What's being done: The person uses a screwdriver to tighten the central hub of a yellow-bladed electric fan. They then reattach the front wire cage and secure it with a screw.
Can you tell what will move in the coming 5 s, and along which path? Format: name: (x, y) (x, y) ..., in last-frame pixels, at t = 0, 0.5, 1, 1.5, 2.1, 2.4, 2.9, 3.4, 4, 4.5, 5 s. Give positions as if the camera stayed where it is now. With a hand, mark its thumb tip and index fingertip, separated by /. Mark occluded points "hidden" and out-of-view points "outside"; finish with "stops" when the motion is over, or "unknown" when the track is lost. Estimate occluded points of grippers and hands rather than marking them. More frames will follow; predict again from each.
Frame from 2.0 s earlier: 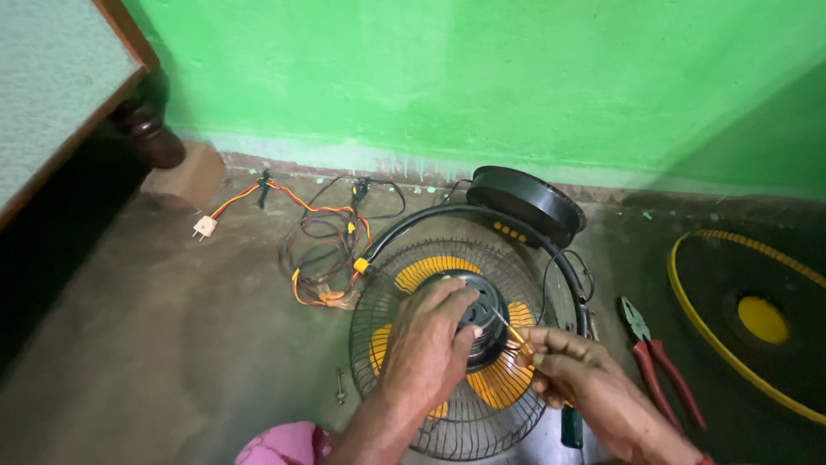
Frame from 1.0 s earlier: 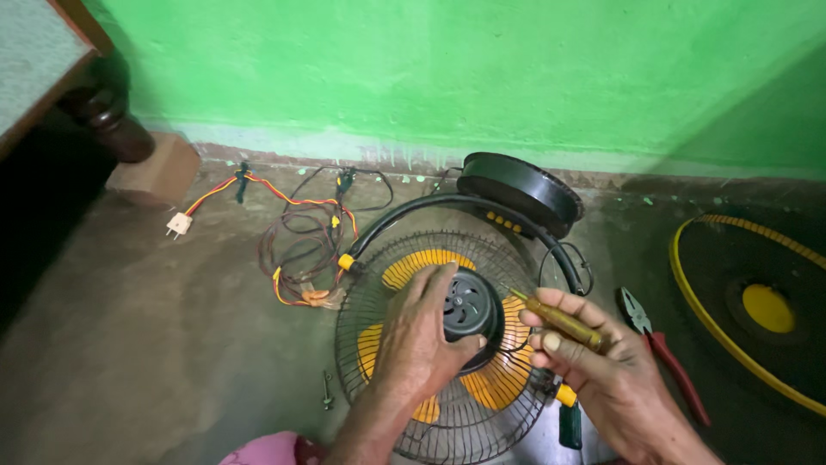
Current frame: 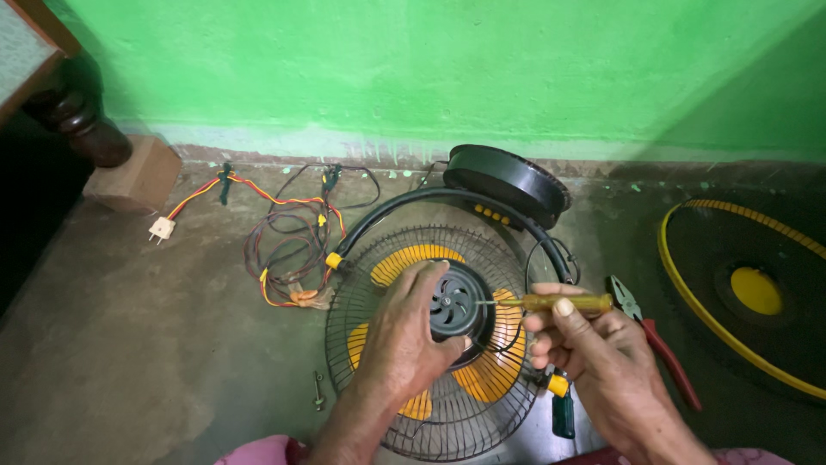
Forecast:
yellow-handled screwdriver: (552, 302) (550, 305) (542, 309) (543, 308) (543, 308) (545, 306) (540, 306) (540, 308) (542, 311) (527, 317) (501, 327)
left hand: (461, 342)/(443, 261) (468, 333)/(440, 261) (467, 335)/(438, 264) (465, 331)/(436, 262) (469, 333)/(437, 258) (469, 340)/(439, 260) (474, 337)/(437, 259) stops
right hand: (570, 305)/(539, 291) (561, 309)/(535, 299) (553, 316)/(545, 299) (556, 315)/(547, 299) (555, 317)/(546, 299) (557, 315)/(547, 297) (551, 319)/(549, 294) (548, 323)/(548, 295) (544, 328)/(543, 298) (527, 336)/(530, 304) (506, 346)/(507, 315)

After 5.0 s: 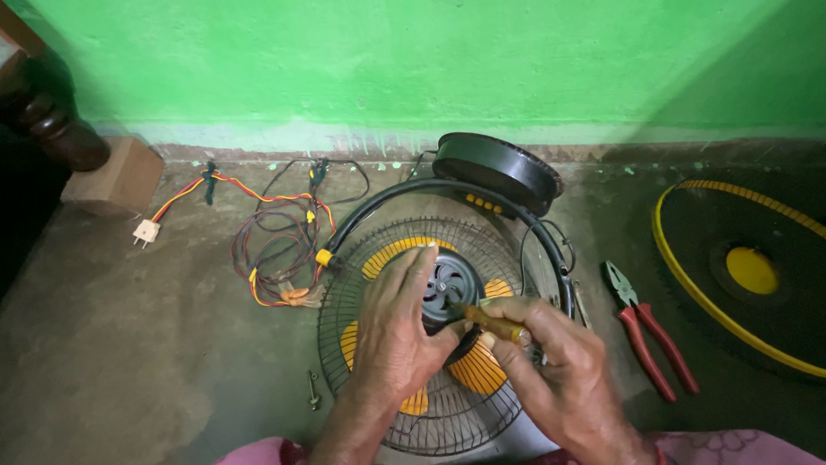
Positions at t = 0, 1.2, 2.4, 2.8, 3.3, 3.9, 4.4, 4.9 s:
yellow-handled screwdriver: (490, 323) (460, 321) (495, 320) (498, 319) (494, 319) (496, 320) stops
left hand: (462, 326)/(431, 245) (465, 324)/(426, 246) (457, 325)/(422, 244) (455, 323)/(419, 244) (462, 328)/(426, 251) (463, 333)/(429, 257) (459, 331)/(399, 244) (464, 326)/(404, 238)
right hand: (496, 342)/(496, 310) (489, 362)/(467, 322) (496, 337)/(503, 311) stops

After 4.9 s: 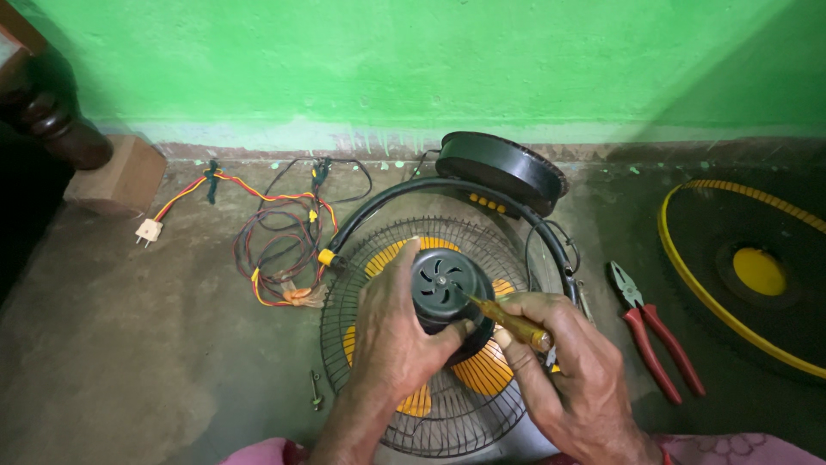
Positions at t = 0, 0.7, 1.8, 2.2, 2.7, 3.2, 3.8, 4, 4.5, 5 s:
yellow-handled screwdriver: (507, 320) (509, 319) (513, 319) (514, 319) (513, 318) (519, 316) (524, 310) stops
left hand: (469, 326)/(409, 237) (468, 325)/(413, 241) (473, 336)/(434, 254) (466, 340)/(426, 256) (467, 340)/(425, 256) (474, 335)/(426, 255) (469, 331)/(424, 255) stops
right hand: (505, 340)/(513, 308) (505, 339)/(515, 307) (506, 335)/(519, 303) (507, 336)/(519, 304) (508, 334)/(522, 303) (511, 330)/(526, 301) (520, 322)/(549, 277) (522, 323)/(550, 276) stops

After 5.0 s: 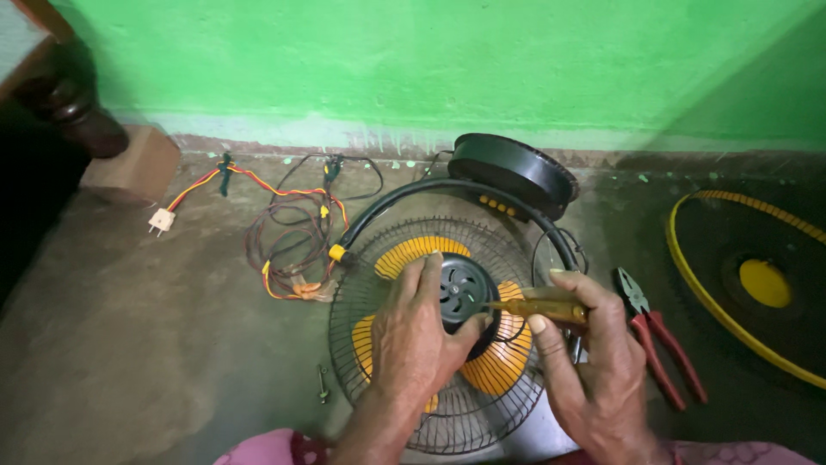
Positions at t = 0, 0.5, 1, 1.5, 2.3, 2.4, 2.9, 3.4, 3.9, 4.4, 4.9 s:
yellow-handled screwdriver: (536, 307) (528, 297) (501, 283) (491, 280) (458, 274) (452, 276) (459, 274) (464, 273) (461, 275) stops
left hand: (482, 323)/(433, 252) (492, 330)/(433, 253) stops
right hand: (540, 321)/(562, 277) (533, 311)/(552, 266) (503, 295)/(517, 251) (495, 290)/(505, 245) (458, 261)/(460, 232) (444, 258)/(446, 239) (463, 262)/(470, 246) (475, 267)/(481, 252) (468, 259)/(478, 251) (468, 267)/(474, 256) (464, 267)/(478, 258)

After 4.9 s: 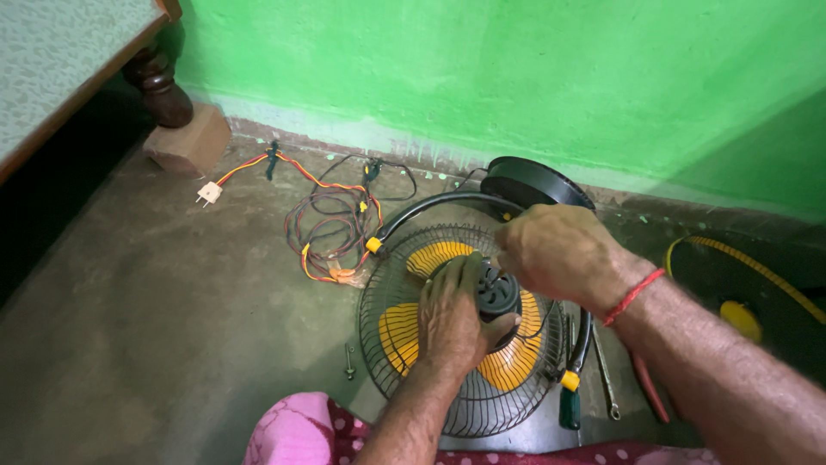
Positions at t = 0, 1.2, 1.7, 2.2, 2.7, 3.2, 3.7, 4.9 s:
yellow-handled screwdriver: (499, 271) (504, 269) (503, 273) (505, 275) (505, 273) (515, 273) (553, 301) (572, 301)
left hand: (515, 325)/(481, 259) (515, 325)/(476, 254) (516, 324)/(476, 255) (516, 324)/(476, 252) (517, 323)/(477, 254) (514, 321)/(476, 251) (495, 291)/(481, 251) (487, 284)/(488, 280)
right hand: (507, 260)/(517, 255) (507, 263)/(511, 246) (512, 269)/(526, 264) (515, 275)/(525, 272) (518, 270)/(519, 265) (519, 275)/(524, 270) (570, 313)/(563, 303) (582, 307)/(579, 292)

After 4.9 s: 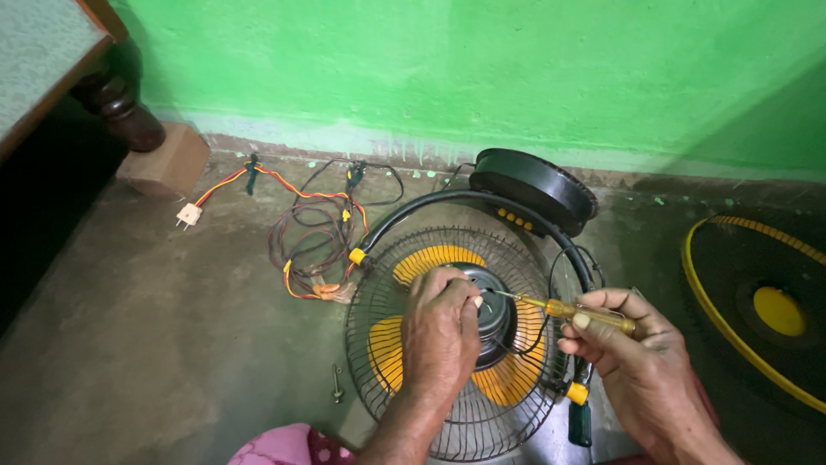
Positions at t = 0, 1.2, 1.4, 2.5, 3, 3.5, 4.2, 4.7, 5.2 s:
yellow-handled screwdriver: (576, 313) (578, 312) (579, 314) (624, 370) (619, 383) (604, 376) (605, 366) (622, 355) (636, 364)
left hand: (475, 301)/(476, 296) (465, 310)/(476, 302) (467, 312)/(477, 302) (451, 412)/(443, 352) (467, 443)/(449, 377) (464, 457)/(439, 384) outside/(478, 392) (454, 460)/(434, 395) (447, 463)/(432, 401)
right hand: (588, 319)/(584, 301) (590, 318)/(585, 300) (590, 317)/(586, 301) (662, 387)/(653, 384) (658, 401)/(644, 395) (634, 381)/(615, 377) (637, 372)/(617, 366) (654, 360)/(638, 355) (664, 373)/(647, 369)

